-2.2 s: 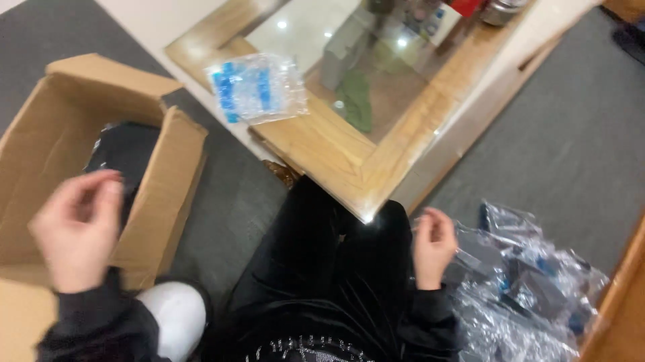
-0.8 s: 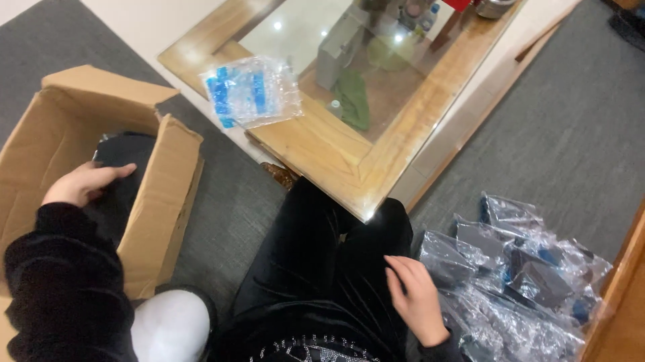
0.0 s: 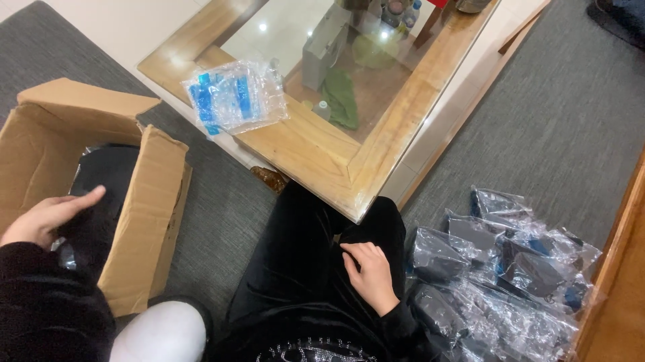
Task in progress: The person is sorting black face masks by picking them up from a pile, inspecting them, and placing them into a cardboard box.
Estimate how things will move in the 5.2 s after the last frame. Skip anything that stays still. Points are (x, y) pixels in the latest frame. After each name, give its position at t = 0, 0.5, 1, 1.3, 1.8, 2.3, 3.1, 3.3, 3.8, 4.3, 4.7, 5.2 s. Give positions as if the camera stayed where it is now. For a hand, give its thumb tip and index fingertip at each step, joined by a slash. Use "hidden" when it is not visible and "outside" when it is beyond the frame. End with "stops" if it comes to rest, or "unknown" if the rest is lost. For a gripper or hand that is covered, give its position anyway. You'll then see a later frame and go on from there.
stack of black face masks: (104, 191) (104, 187) (12, 153) (283, 166) (347, 179) (342, 179) (320, 185) (321, 184) (318, 193) (297, 189) (308, 189) (311, 190)
left hand: (100, 192)/(87, 207) (103, 179)/(82, 187) (15, 200)/(19, 211) (278, 180)/(270, 160) (340, 187)/(348, 163) (339, 190)/(344, 161) (330, 193)/(310, 181) (331, 193)/(309, 183) (332, 204)/(316, 185) (310, 199)/(293, 185) (320, 204)/(303, 186) (322, 201)/(307, 186)
right hand: (346, 257)/(342, 247) (344, 256)/(342, 245) (343, 248)/(338, 240) (334, 209)/(354, 170) (348, 195)/(360, 172) (344, 192)/(353, 172) (344, 200)/(363, 173) (344, 199)/(363, 172) (349, 200)/(350, 196) (375, 178)/(377, 182) (372, 179)/(388, 176) (369, 181)/(377, 180)

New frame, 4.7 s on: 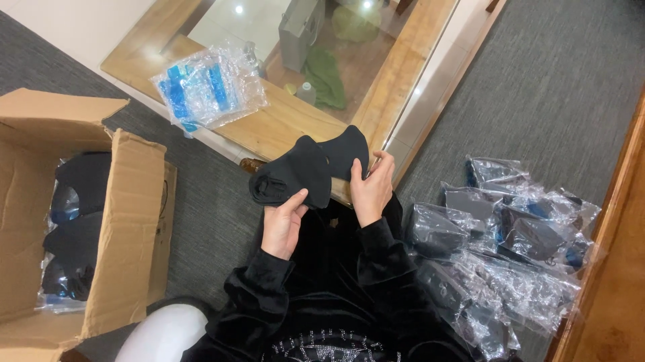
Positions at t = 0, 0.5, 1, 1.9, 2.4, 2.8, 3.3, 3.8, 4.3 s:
stack of black face masks: (293, 177) (297, 178) (308, 193) (268, 176) (285, 179) (292, 179) (312, 192) (288, 185) (277, 180)
black face mask: hidden hidden hidden hidden hidden hidden hidden (311, 173) (336, 155)
left hand: (307, 191)/(289, 174) (308, 189)/(292, 174) (320, 201)/(302, 188) (283, 184)/(267, 177) (295, 185)/(279, 174) (299, 184)/(279, 173) (323, 199)/(307, 180) (307, 189)/(284, 178) (296, 192)/(277, 178)
right hand: (359, 161)/(375, 156) (356, 163)/(363, 162) (328, 171)/(335, 165) (359, 166)/(361, 160) (354, 171)/(364, 154) (355, 168)/(358, 156) (336, 170)/(340, 157) (322, 190)/(323, 186) (352, 169)/(350, 165)

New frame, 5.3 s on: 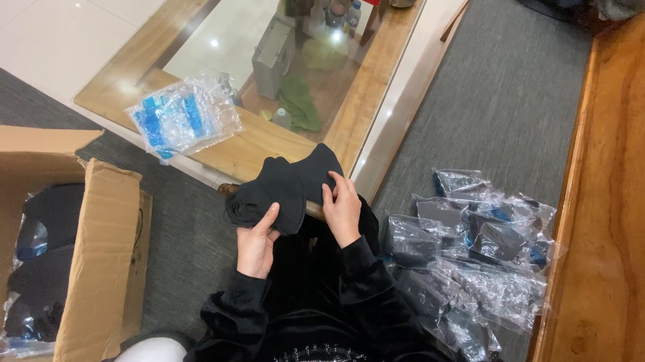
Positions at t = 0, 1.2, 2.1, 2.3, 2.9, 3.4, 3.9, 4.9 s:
stack of black face masks: (268, 197) (287, 208) (280, 187) (282, 188) (265, 198) (247, 192) (263, 191) (289, 200)
black face mask: hidden hidden hidden hidden (287, 191) (315, 170) (316, 171) (317, 163)
left hand: (279, 205)/(266, 199) (296, 219)/(279, 204) (290, 198)/(272, 186) (293, 201)/(275, 188) (287, 206)/(273, 193) (263, 202)/(250, 194) (275, 198)/(267, 193) (300, 211)/(284, 197)
right hand: (328, 185)/(331, 175) (309, 186)/(310, 178) (310, 190)/(315, 167) (306, 193)/(314, 174) (307, 196)/(306, 187) (332, 181)/(340, 174) (329, 184)/(335, 173) (310, 183)/(316, 164)

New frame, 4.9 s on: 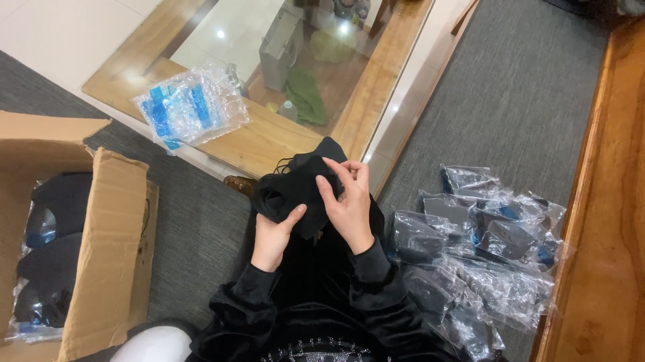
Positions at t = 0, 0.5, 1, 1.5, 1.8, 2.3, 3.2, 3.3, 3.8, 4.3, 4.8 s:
stack of black face masks: (295, 195) (281, 193) (254, 189) (256, 189) (263, 187) (275, 182) (288, 189) (283, 190) (280, 169) (274, 181) (218, 174)
black face mask: hidden hidden (318, 155) (322, 164) (319, 157) (322, 141) (316, 108) (316, 108) (316, 108) (316, 108) hidden
black face mask: hidden hidden hidden hidden hidden hidden hidden hidden hidden (294, 172) (317, 162)
left hand: (306, 206)/(290, 192) (296, 202)/(284, 193) (266, 190)/(249, 184) (269, 194)/(254, 186) (273, 192)/(258, 185) (282, 183)/(270, 182) (302, 200)/(293, 197) (299, 199)/(289, 195) (291, 180)/(280, 173) (294, 187)/(283, 175) (232, 179)/(219, 182)
right hand: (318, 179)/(324, 159) (304, 197)/(309, 190) (333, 180)/(331, 178) (344, 182)/(350, 171) (323, 184)/(331, 166) (316, 183)/(324, 166) (311, 169)/(310, 169) (310, 171)/(312, 167) (309, 180)/(308, 174) (320, 183)/(317, 179) (338, 175)/(336, 176)

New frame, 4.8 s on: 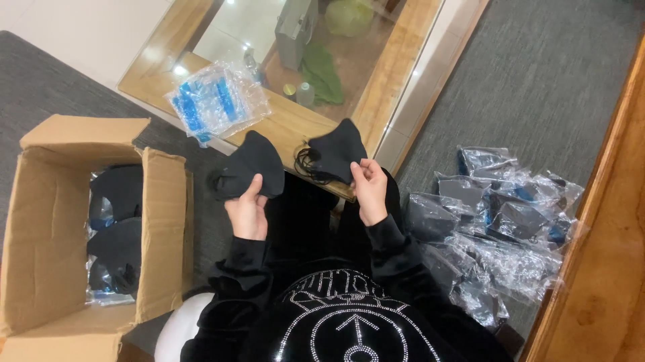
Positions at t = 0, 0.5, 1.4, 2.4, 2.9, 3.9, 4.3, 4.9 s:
stack of black face masks: (248, 169) (275, 167) (300, 162) (280, 167) (266, 160) (290, 163) (297, 168) (315, 177)
black face mask: (336, 153) (333, 155) (338, 150) (342, 140) hidden hidden hidden hidden
black face mask: hidden hidden hidden (321, 157) (337, 154) (340, 155) (340, 155) (337, 140)
left hand: (261, 174)/(249, 175) (287, 173)/(276, 166) (306, 164)/(293, 155) (293, 170)/(281, 176) (281, 162)/(265, 170) (294, 161)/(283, 174) (305, 165)/(290, 174) (322, 187)/(316, 181)
right hand: (356, 164)/(354, 165) (345, 172)/(354, 156) (352, 148)/(350, 140) (340, 165)/(339, 158) (351, 168)/(352, 166) (346, 173)/(355, 158) (352, 166)/(356, 156) (339, 158)/(337, 152)

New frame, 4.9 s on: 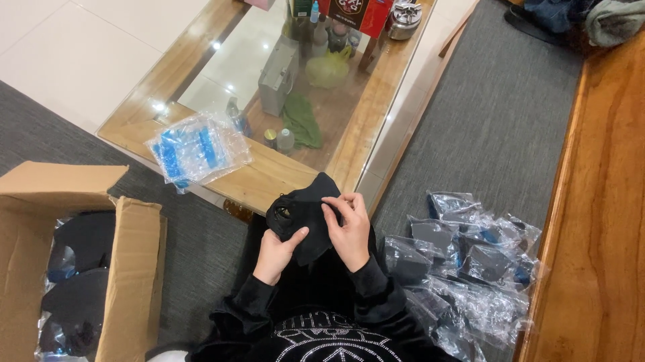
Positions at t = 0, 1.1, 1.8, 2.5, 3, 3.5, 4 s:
stack of black face masks: (300, 222) (239, 206) (267, 209) (292, 220) (287, 223) (283, 223) (246, 207)
black face mask: hidden (315, 201) (319, 200) (322, 190) (324, 191) (324, 191) hidden
black face mask: hidden hidden hidden hidden hidden (300, 202) (316, 203)
left hand: (306, 232)/(300, 225) (252, 206)/(242, 209) (281, 214)/(268, 209) (304, 216)/(288, 224) (298, 224)/(291, 218) (298, 226)/(287, 218) (262, 211)/(248, 210)
right hand: (324, 205)/(322, 199) (332, 214)/(330, 213) (330, 215)/(333, 199) (333, 198)/(332, 187) (309, 215)/(314, 211) (321, 213)/(317, 208) (333, 214)/(337, 207)

